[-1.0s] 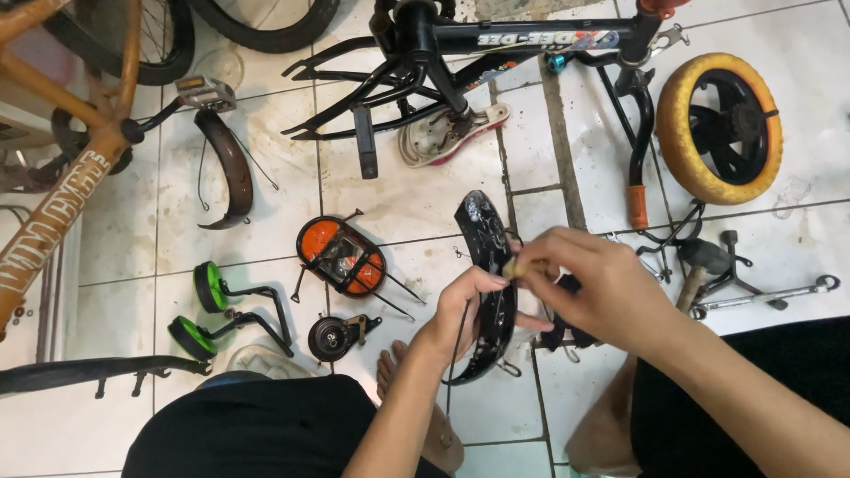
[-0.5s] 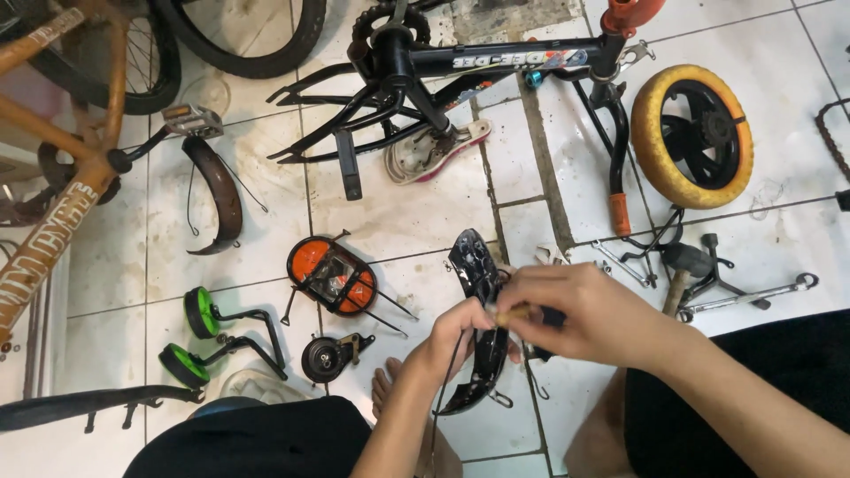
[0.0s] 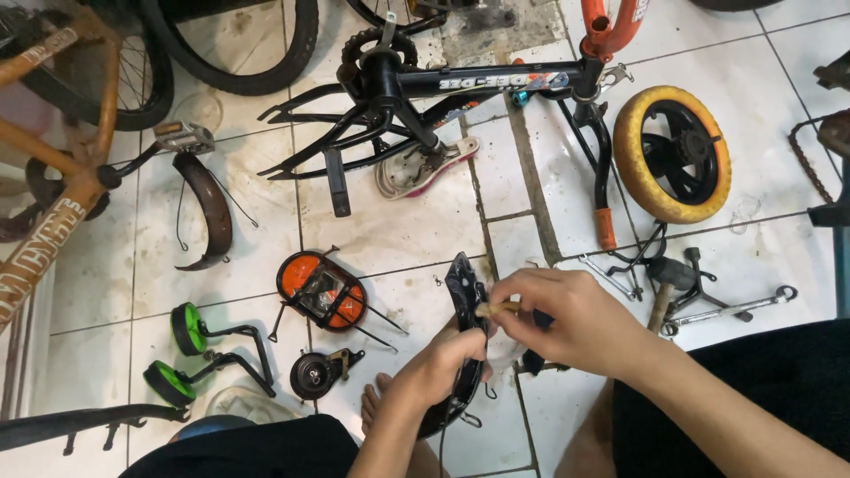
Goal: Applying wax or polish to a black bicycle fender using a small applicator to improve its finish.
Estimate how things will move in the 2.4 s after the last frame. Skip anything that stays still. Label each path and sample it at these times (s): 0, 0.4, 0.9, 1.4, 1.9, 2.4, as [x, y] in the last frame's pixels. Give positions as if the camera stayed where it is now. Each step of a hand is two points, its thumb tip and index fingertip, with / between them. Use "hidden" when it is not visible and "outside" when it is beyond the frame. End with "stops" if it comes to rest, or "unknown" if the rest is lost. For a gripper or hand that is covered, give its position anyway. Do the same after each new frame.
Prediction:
black bicycle fender: [467, 339] [468, 336] [474, 345] [480, 354] [502, 354] [503, 359]
small yellow sponge applicator: [491, 309] [494, 307] [482, 312] [493, 329] [522, 293] [523, 300]
left hand: [472, 347]/[485, 348] [475, 345]/[491, 343] [482, 356]/[496, 352] [488, 361]/[501, 370] [506, 360]/[538, 344] [490, 295]/[555, 326]
right hand: [504, 322]/[497, 312] [500, 316]/[502, 315] [499, 316]/[486, 303] [509, 324]/[494, 319] [532, 299]/[520, 290] [538, 305]/[522, 299]

